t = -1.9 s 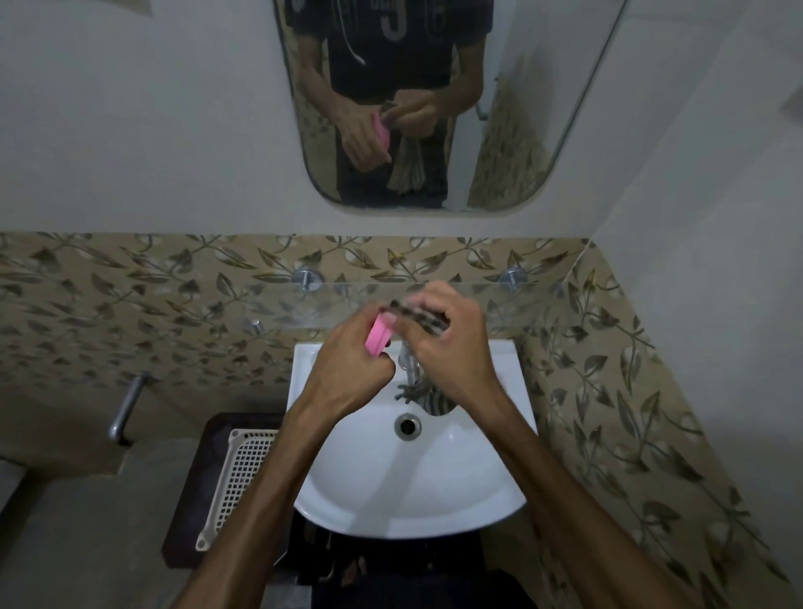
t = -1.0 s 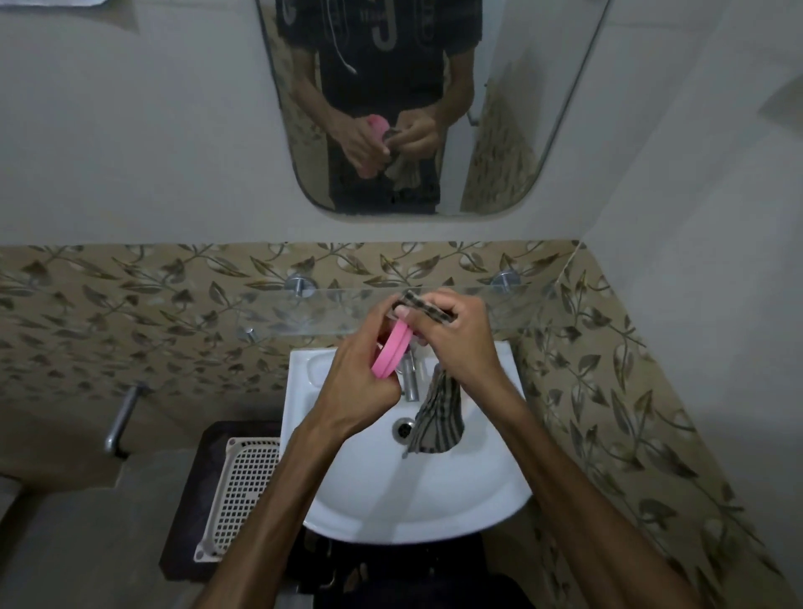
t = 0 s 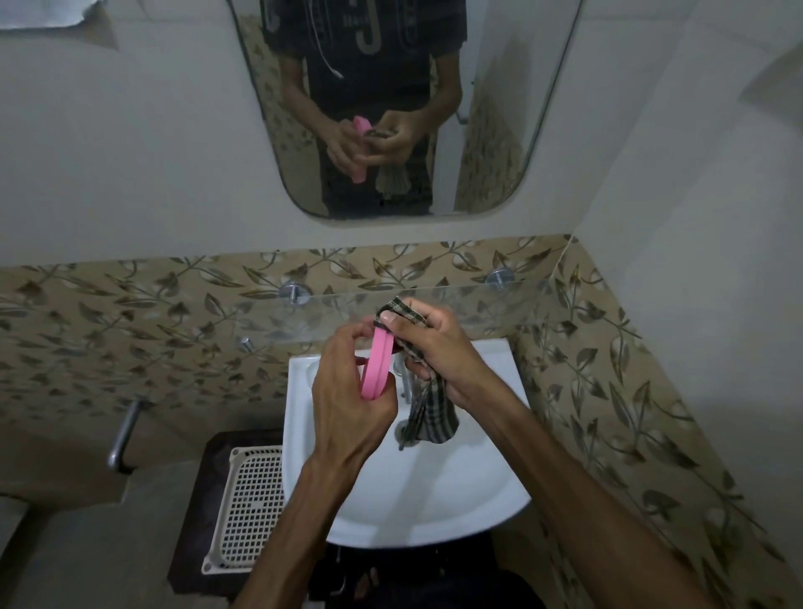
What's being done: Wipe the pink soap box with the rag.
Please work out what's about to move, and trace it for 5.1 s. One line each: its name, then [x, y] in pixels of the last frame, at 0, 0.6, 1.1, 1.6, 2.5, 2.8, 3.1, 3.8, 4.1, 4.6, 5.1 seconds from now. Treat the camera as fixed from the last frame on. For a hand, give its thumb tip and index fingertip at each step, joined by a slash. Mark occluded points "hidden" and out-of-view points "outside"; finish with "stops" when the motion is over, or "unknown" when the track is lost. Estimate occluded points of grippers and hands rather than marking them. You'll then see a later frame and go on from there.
pink soap box: [378, 362] [371, 362] [377, 352] [376, 326] [364, 360] [376, 346] [372, 343] [370, 337] [372, 341] [376, 362] [369, 373]
dark checked rag: [427, 396] [396, 352] [422, 338] [432, 373] [404, 384] [407, 389] [410, 357] [387, 364] [394, 365] [416, 333] [409, 355]
left hand: [382, 372]/[373, 326] [376, 364]/[400, 334] [377, 347]/[399, 344] [360, 339]/[365, 303] [368, 311]/[410, 336] [364, 323]/[382, 325] [363, 313]/[391, 318] [362, 319]/[381, 323] [352, 317]/[389, 321] [365, 322]/[395, 321] [370, 328]/[394, 331]
right hand: [384, 316]/[381, 326] [369, 347]/[368, 347] [394, 323]/[394, 317] [406, 322]/[410, 330] [373, 383]/[372, 359] [389, 384]/[383, 370] [388, 353]/[387, 333] [360, 356]/[364, 345] [359, 352]/[365, 353] [396, 323]/[394, 307] [371, 346]/[371, 333]

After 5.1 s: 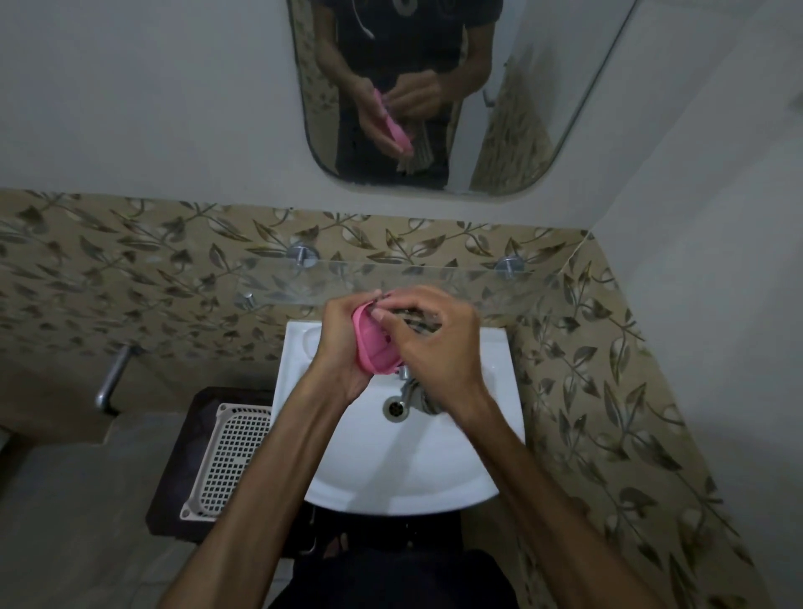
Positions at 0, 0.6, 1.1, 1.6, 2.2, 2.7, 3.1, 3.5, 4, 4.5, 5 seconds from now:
pink soap box: [375, 340] [372, 320] [379, 320] [390, 331] [380, 330] [373, 310] [373, 323] [373, 320] [374, 325] [363, 330] [371, 320]
dark checked rag: [418, 326] [398, 333] [413, 337] [420, 363] [400, 366] [396, 344] [402, 328] [411, 322] [410, 317] [391, 312] [399, 289]
left hand: [380, 295]/[406, 301] [367, 296]/[394, 297] [382, 292]/[393, 273] [394, 309]/[399, 277] [385, 296]/[427, 329] [377, 282]/[417, 298] [375, 283]/[410, 294] [358, 280]/[396, 291] [359, 289]/[396, 289] [350, 277]/[399, 287] [348, 276]/[384, 284]
right hand: [381, 313]/[382, 300] [372, 315]/[371, 305] [394, 291]/[395, 281] [392, 298]/[400, 290] [375, 357]/[371, 338] [374, 337]/[376, 315] [383, 316]/[381, 299] [397, 305]/[397, 293] [397, 307]/[396, 291] [371, 302]/[369, 284] [381, 287]/[377, 276]

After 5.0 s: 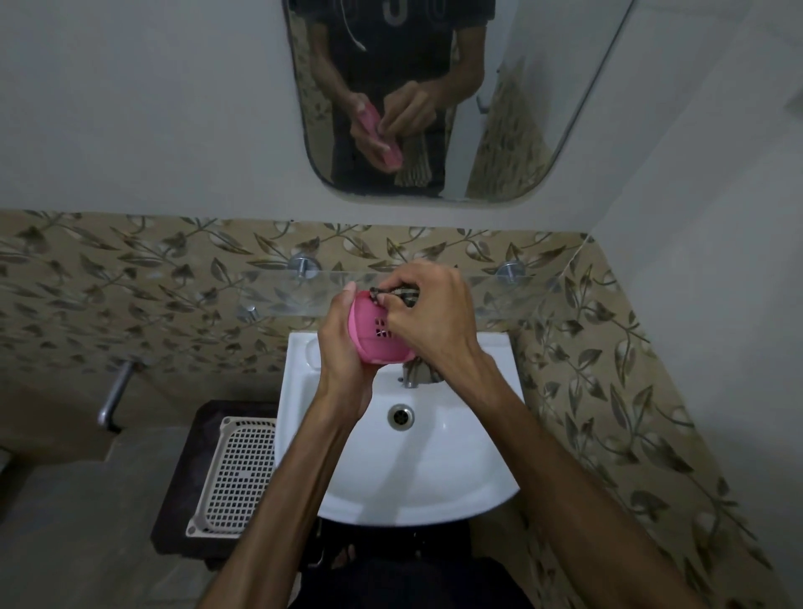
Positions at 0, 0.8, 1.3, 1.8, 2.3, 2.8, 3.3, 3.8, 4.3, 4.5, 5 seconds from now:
pink soap box: [376, 330] [377, 334] [383, 338] [381, 371] [392, 381] [396, 371] [393, 357] [390, 333] [389, 343] [386, 359] [356, 340]
dark checked rag: [404, 299] [416, 316] [436, 387] [403, 327] [412, 338] [428, 349] [424, 326] [426, 388] [437, 392] [427, 400] [419, 447]
left hand: [352, 288]/[388, 294] [357, 294]/[383, 282] [377, 311]/[376, 280] [375, 315]/[404, 322] [369, 309]/[413, 323] [375, 312]/[404, 305] [373, 293]/[406, 296] [424, 337]/[408, 288] [407, 346]/[408, 302] [394, 339]/[398, 302] [368, 314]/[354, 293]
right hand: [386, 297]/[381, 286] [390, 309]/[387, 297] [400, 307]/[400, 304] [378, 324]/[381, 312] [391, 325]/[395, 314] [410, 338]/[409, 339] [408, 313]/[410, 304] [426, 312]/[427, 302] [413, 309]/[407, 313] [410, 323]/[398, 330] [391, 400]/[386, 407]

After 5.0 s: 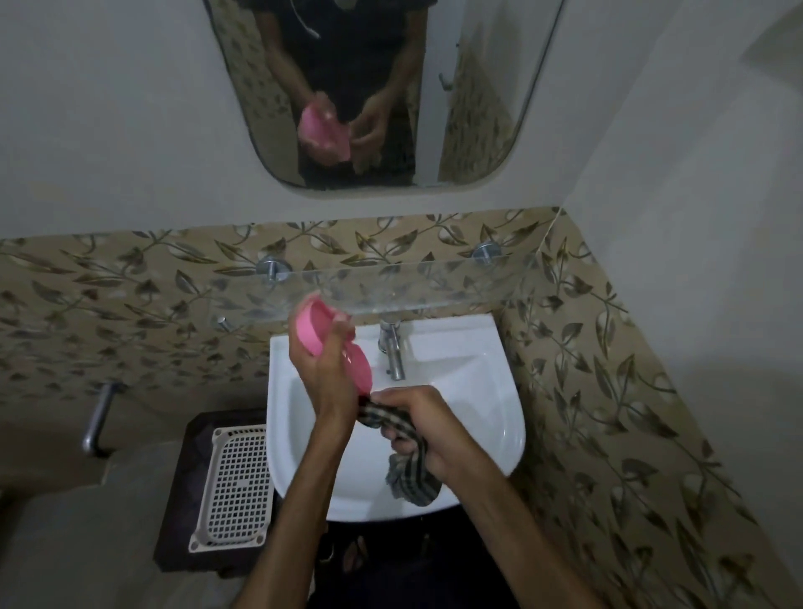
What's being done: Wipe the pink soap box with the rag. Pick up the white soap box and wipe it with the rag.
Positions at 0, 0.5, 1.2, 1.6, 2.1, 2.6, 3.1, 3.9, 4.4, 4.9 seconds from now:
pink soap box: [331, 344] [365, 372] [350, 389] [354, 378] [324, 355] [330, 337] [311, 353] stops
dark checked rag: [406, 446] [430, 439] [389, 443] [377, 440] [354, 411] [353, 399] [351, 408] [414, 422] [392, 380] [396, 386]
white soap box: [306, 354] [306, 354] [306, 354] [317, 346] [284, 359] [312, 345] [313, 353] [357, 355] [372, 350] [371, 339]
left hand: [339, 317]/[323, 297] [392, 377]/[348, 340] [330, 396]/[307, 348] [321, 365]/[306, 327] [300, 394]/[272, 363] [326, 374]/[301, 339] [329, 384]/[300, 348] [361, 355]/[375, 341] [364, 359]/[383, 332] [366, 353]/[380, 324]
right hand: [374, 402]/[369, 409] [414, 390]/[410, 406] [372, 396]/[374, 409] [372, 392]/[370, 402] [344, 364]/[341, 375] [334, 356]/[340, 365] [346, 360]/[344, 375] [407, 355]/[403, 364] [381, 376]/[373, 362] [370, 380]/[361, 366]

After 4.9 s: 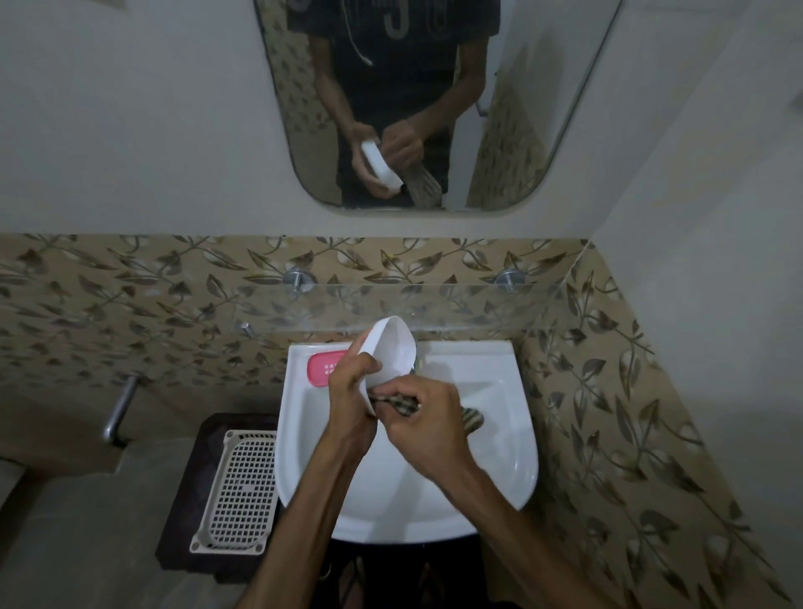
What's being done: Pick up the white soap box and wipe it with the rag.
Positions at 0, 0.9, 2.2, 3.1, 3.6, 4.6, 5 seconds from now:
dark checked rag: [408, 406] [421, 419] [406, 419] [407, 405] [474, 393] [415, 330] [394, 380]
white soap box: [386, 358] [376, 358] [385, 363] [387, 353] [389, 353] [386, 348] [371, 349]
left hand: [380, 370]/[397, 342] [361, 320]/[394, 337] [384, 362]/[405, 326] [382, 365]/[401, 324] [388, 325]/[403, 333] [381, 318]/[409, 315] [362, 326]/[383, 332]
right hand: [382, 397]/[375, 382] [393, 405]/[380, 399] [395, 374]/[394, 368] [374, 387]/[363, 379] [386, 401]/[373, 395] [390, 321]/[389, 304] [381, 376]/[377, 371]

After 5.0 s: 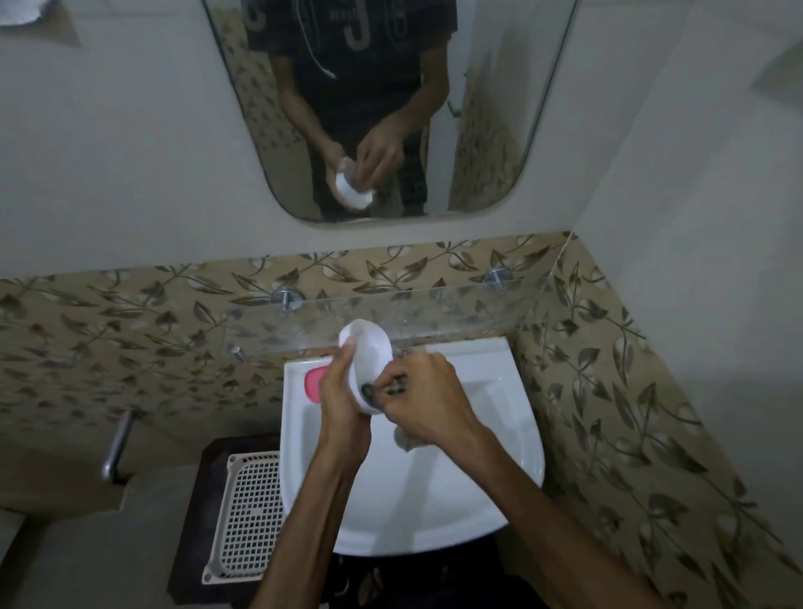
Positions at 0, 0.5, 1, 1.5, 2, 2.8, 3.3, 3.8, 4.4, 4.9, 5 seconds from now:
dark checked rag: [391, 392] [441, 362] [408, 426] [449, 419] [440, 364] [431, 478] [400, 460] [410, 374] [400, 395] [405, 362] [392, 390]
white soap box: [365, 363] [397, 384] [397, 401] [405, 405] [399, 412] [379, 387] [355, 356] [362, 367] [376, 376] [384, 391] [362, 392]
left hand: [354, 341]/[376, 344] [388, 355]/[403, 357] [401, 360]/[415, 397] [411, 351]/[433, 390] [420, 424]/[429, 390] [381, 377]/[392, 325] [350, 336]/[341, 319] [362, 342]/[370, 310] [356, 319]/[401, 323] [357, 339]/[399, 345] [339, 338]/[378, 347]
right hand: [378, 389]/[373, 384] [421, 356]/[423, 343] [388, 413]/[384, 403] [424, 348]/[418, 347] [417, 359]/[405, 352] [421, 381]/[407, 385] [409, 381]/[414, 351] [407, 363]/[390, 339] [390, 384]/[378, 367] [395, 354]/[384, 339] [378, 384]/[365, 368]

